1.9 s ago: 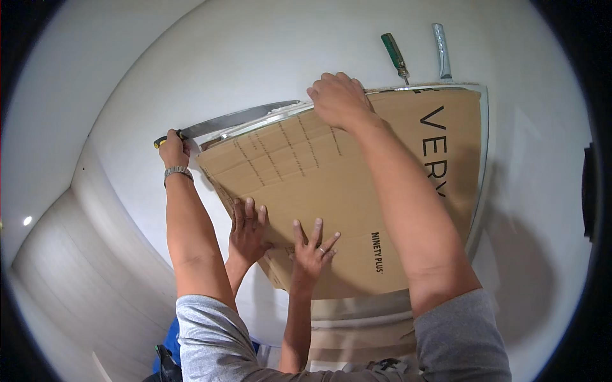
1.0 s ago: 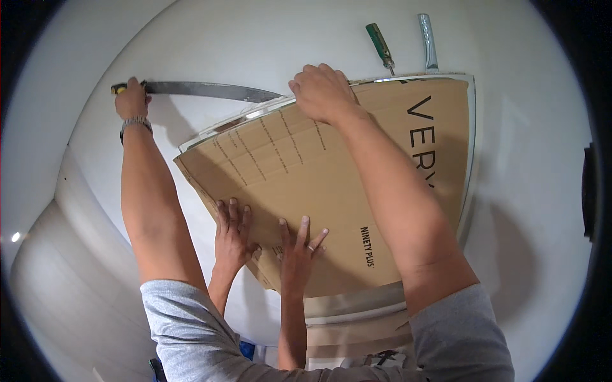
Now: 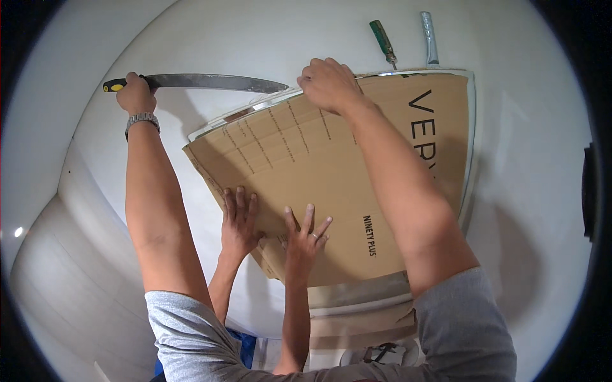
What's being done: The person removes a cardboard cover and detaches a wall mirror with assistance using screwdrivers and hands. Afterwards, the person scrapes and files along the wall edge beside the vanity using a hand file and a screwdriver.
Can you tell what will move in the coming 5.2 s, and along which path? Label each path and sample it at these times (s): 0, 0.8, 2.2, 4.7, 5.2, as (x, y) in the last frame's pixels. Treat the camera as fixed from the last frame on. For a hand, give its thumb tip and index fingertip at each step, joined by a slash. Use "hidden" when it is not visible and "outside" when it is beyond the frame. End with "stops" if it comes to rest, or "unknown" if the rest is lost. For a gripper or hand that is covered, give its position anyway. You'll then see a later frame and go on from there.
long hand file with black and yellow handle: (193, 81) (186, 76) (187, 158) (366, 336) (362, 335)
left hand: (132, 72)/(138, 80) (130, 81)/(127, 81) (32, 130)/(45, 133) (396, 339)/(398, 334) (385, 329)/(385, 326)
right hand: (306, 79)/(310, 81) (307, 114)/(307, 88) (357, 49)/(366, 33) unknown

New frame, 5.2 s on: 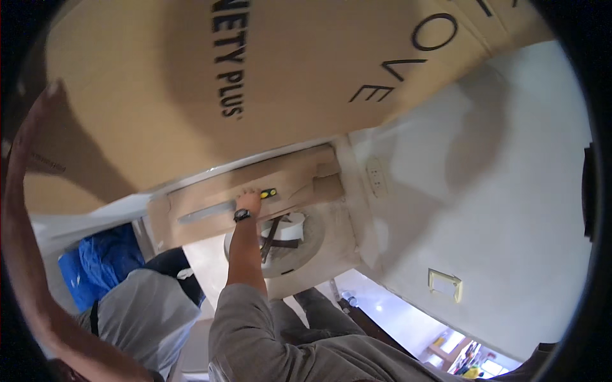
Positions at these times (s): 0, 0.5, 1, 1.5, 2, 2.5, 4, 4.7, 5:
green-handled screwdriver: hidden hidden hidden hidden hidden hidden (238, 205) (247, 338) (232, 324)
large cardboard sheet printed VERY LOVE: (220, 72) (220, 72) (220, 72) (220, 72) (220, 72) (220, 72) hidden (209, 300) (209, 300)
left hand: (258, 196)/(258, 191) (287, 221)/(284, 203) unknown

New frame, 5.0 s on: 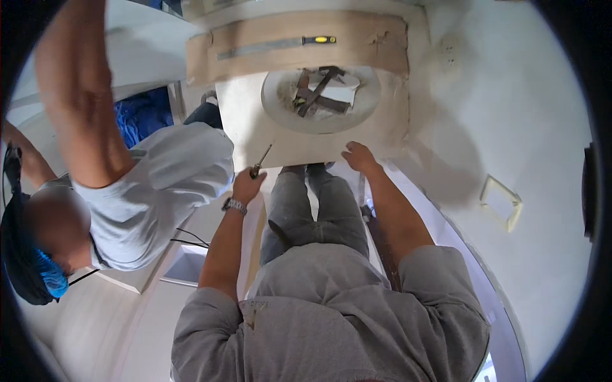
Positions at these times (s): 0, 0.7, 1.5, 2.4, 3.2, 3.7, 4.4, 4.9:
green-handled screwdriver: (259, 163) (261, 164) (270, 151) (214, 201) (171, 203) (132, 175) (137, 141) (145, 117)
left hand: (265, 176)/(254, 177) (262, 169)/(254, 152) (269, 159)/(261, 142) (217, 202)/(215, 202) (179, 197)/(179, 199) (142, 171)/(143, 173) (149, 142)/(150, 143) (155, 122)/(155, 121)
right hand: (340, 155)/(345, 148) (311, 163)/(319, 143) (316, 144)/(325, 135) (304, 212)/(314, 190) (336, 179)/(338, 177) (269, 199)/(268, 199) (238, 201)/(241, 198) (218, 194)/(220, 195)

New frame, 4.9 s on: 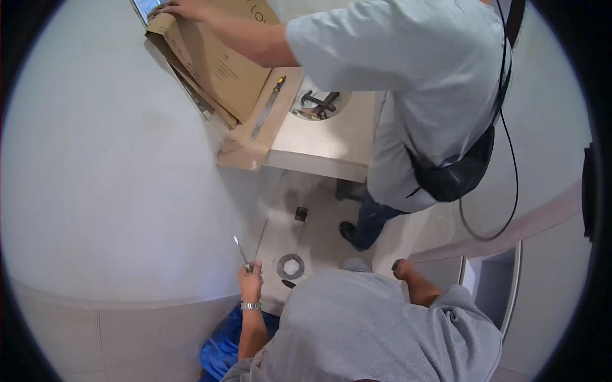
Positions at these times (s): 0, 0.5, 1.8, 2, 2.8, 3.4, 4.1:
green-handled screwdriver: (246, 261) (219, 236) (135, 22) (127, 27) hidden (84, 48) (239, 179)
large cardboard sheet printed VERY LOVE: (220, 62) (220, 62) (239, 7) (219, 18) outside (162, 50) (162, 50)
left hand: (261, 261)/(261, 264) (230, 235)/(231, 238) (166, 14)/(159, 18) (152, 12)/(148, 13) outside (105, 41)/(95, 49) (241, 189)/(236, 183)
right hand: (396, 272)/(398, 272) (303, 160)/(312, 144) (202, 37)/(220, 21) (202, 50)/(217, 30) (175, 4)/outside (231, 31)/(233, 24) (284, 116)/(276, 112)

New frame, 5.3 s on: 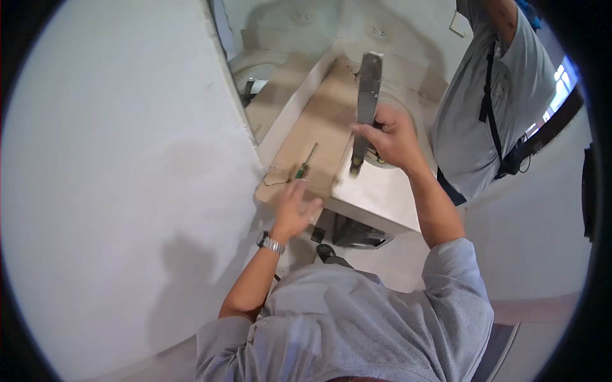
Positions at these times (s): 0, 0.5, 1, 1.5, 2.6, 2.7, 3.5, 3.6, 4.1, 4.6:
long hand file with black and yellow handle: (365, 110) (255, 227) (213, 218) (209, 205) (198, 199) (198, 199) (197, 198) (195, 200) (195, 202) (212, 207)
left hand: (313, 201)/(302, 182) (252, 290)/(248, 284) (214, 280)/(211, 266) (203, 267)/(198, 255) (190, 268)/(191, 257) (189, 268)/(191, 257) (184, 264)/(185, 258) (182, 268)/(183, 263) (183, 258)/(180, 245) (215, 266)/(203, 249)
right hand: (356, 128)/(359, 123) (278, 179)/(277, 182) (231, 143)/(242, 131) (235, 131)/(249, 125) (235, 128)/(243, 125) (235, 128)/(242, 124) (236, 128)/(247, 127) (234, 131)/(243, 130) (237, 123)/(248, 122) (255, 128)/(264, 127)

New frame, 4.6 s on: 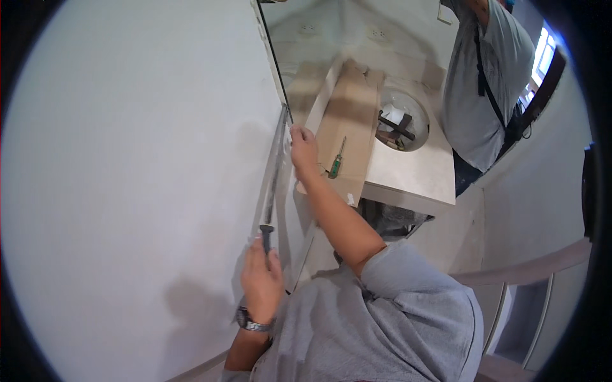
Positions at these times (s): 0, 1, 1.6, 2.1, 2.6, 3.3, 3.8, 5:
long hand file with black and yellow handle: (273, 191) (253, 196) (249, 249) (325, 186) (337, 163) (327, 178) stops
green-handled screwdriver: (338, 160) (323, 160) (295, 145) (370, 186) (328, 183) (289, 148) (286, 147) (280, 139)
left hand: (275, 252)/(262, 237) (251, 256)/(241, 243) (247, 322)/(237, 311) (312, 228)/(314, 231) (322, 205)/(319, 202) (292, 164)/(281, 153) (287, 163)/(277, 150) (285, 160)/(273, 146)
right hand: (293, 126)/(298, 126) (327, 173)/(326, 177) (291, 155)/(294, 151) (369, 194)/(367, 193) (329, 190)/(329, 184) (286, 119)/(286, 127) (284, 118)/(286, 128) (279, 115)/(281, 126)

